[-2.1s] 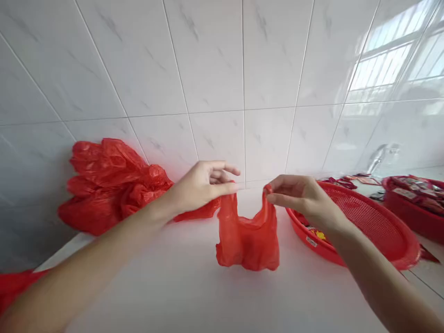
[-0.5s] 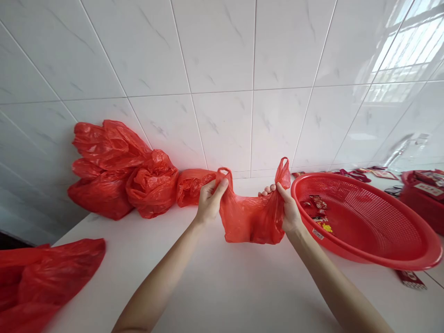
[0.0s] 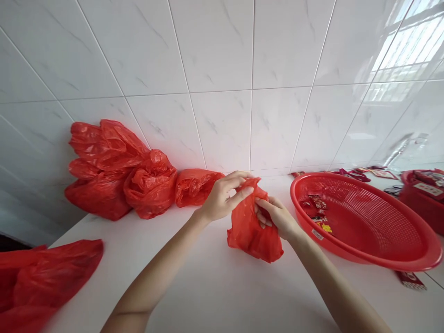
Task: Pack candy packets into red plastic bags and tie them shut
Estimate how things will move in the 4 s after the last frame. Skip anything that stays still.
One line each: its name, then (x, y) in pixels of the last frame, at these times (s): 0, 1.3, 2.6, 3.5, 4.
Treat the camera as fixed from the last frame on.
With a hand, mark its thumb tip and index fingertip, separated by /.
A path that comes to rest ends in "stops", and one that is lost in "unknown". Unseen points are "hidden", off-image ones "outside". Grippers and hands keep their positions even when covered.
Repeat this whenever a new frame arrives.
small filled red plastic bag: (253, 229) (252, 232) (247, 235) (261, 236) (255, 244)
left hand: (253, 187)/(252, 193) (257, 202)/(248, 212) (237, 210)/(234, 209) (266, 197)/(264, 208) (253, 185)/(250, 197)
right hand: (253, 198)/(258, 213) (259, 212)/(254, 204) (270, 243)/(271, 251) (251, 218)/(244, 205) (239, 225)/(248, 229)

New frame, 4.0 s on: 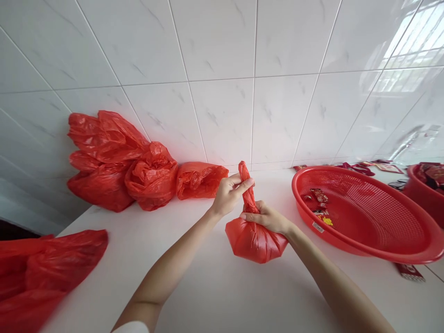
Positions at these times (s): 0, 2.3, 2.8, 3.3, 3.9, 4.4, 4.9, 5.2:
empty red plastic bag: hidden hidden hidden hidden hidden hidden (223, 215) (255, 228)
left hand: (255, 177)/(251, 190) (55, 199)/(51, 202) unknown
right hand: (240, 217)/(249, 221) (264, 247)/(265, 255) (265, 251)/(266, 259) (265, 250)/(265, 257) (264, 252)/(264, 258) (258, 253)/(257, 253) (268, 237)/(261, 234) (268, 251)/(267, 211)

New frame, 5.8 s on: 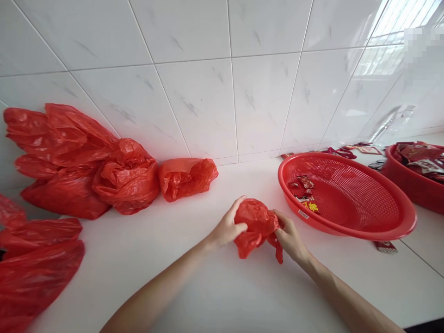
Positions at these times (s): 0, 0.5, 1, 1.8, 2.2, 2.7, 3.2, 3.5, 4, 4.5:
empty red plastic bag: (255, 225) (242, 227) (247, 219) (244, 228) (244, 222) (245, 216) (245, 225) (245, 224) (243, 229) (247, 229)
left hand: (250, 229)/(246, 196) (226, 202)/(228, 193) (229, 212)/(233, 213) (209, 247)/(215, 236) (220, 224)/(224, 237) (223, 215)/(227, 217) (215, 237)/(215, 232) (222, 229)/(224, 235) (213, 240)/(222, 226) (231, 228)/(228, 227)
right hand: (265, 223)/(267, 226) (265, 218)/(264, 220) (274, 235)/(259, 218) (278, 233)/(270, 222) (268, 225)/(258, 213) (266, 224)/(255, 220) (262, 236)/(271, 234) (263, 228)/(262, 229) (264, 240)/(259, 220) (266, 227)/(261, 225)

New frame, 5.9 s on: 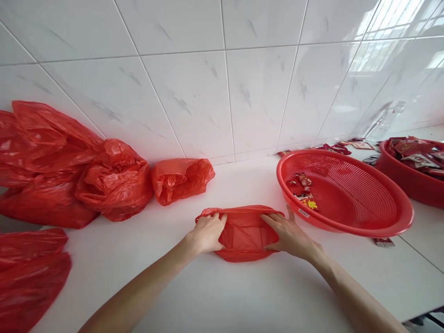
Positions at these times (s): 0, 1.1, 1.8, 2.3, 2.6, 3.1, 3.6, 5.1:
empty red plastic bag: (243, 233) (244, 230) (251, 225) stops
red candy packet with yellow and black print: (308, 201) (308, 201) (308, 201) (308, 201) (308, 201) (293, 184) (307, 152) (286, 196)
small dark red candy packet: hidden hidden hidden hidden hidden hidden (314, 146) (291, 189)
left hand: (219, 248)/(225, 224) (222, 239)/(225, 241) (233, 238)/(235, 224) (225, 243)/(232, 240) (223, 237)/(230, 238) (224, 236)/(228, 240) (226, 236)/(231, 238) (228, 235)/(232, 239)
right hand: (266, 243)/(257, 219) (272, 227)/(262, 212) (290, 215)/(274, 198) (298, 208)/(284, 188) unknown

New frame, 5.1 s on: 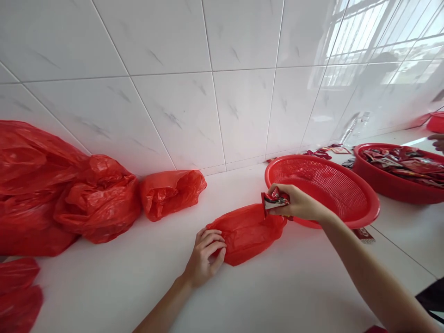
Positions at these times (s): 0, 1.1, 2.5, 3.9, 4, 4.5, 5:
red candy packet with yellow and black print: (274, 203) (250, 233) (251, 235) (243, 221) (238, 221) (223, 249) (231, 262)
small dark red candy packet: (280, 195) (251, 226) (250, 227) (257, 216) (257, 217) (252, 220) (250, 223)
left hand: (222, 247)/(226, 251) (243, 229)/(241, 219) (238, 224)/(238, 224) (239, 212)/(240, 214) (232, 212)/(233, 213) (235, 222)/(237, 225) (248, 228)/(240, 240)
right hand: (268, 212)/(274, 203) (244, 243)/(242, 229) (256, 244)/(243, 225) (253, 229)/(248, 217) (253, 226)/(250, 217) (254, 220)/(253, 222) (255, 223)/(254, 226)

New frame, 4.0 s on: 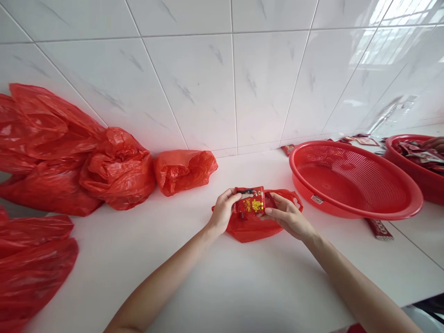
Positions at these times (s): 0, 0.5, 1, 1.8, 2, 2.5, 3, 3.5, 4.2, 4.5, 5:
red candy packet with yellow and black print: (250, 203) (233, 228) (240, 241) (229, 243) (228, 242) (238, 249) (238, 247) (233, 251) (227, 258) (237, 255) (235, 264)
small dark red candy packet: (268, 202) (263, 204) (261, 206) (262, 205) (264, 207) (264, 211) (263, 215) (264, 219) (260, 224) (260, 207) (264, 213)
left hand: (243, 194)/(244, 195) (246, 204)/(246, 207) (259, 211)/(249, 221) (256, 214)/(250, 231) (252, 211)/(256, 229) (261, 213)/(263, 218) (259, 211)/(258, 224) (261, 211)/(260, 232) (257, 224)/(256, 233) (257, 210)/(261, 222) (264, 222)/(266, 233)
right hand: (264, 209)/(261, 201) (265, 204)/(263, 206) (266, 206)/(264, 210) (271, 206)/(268, 204) (274, 209)/(269, 209) (274, 210)/(268, 211) (264, 215)/(265, 221) (266, 227)/(256, 209) (264, 226)/(261, 228) (268, 217)/(266, 221) (272, 214)/(276, 224)

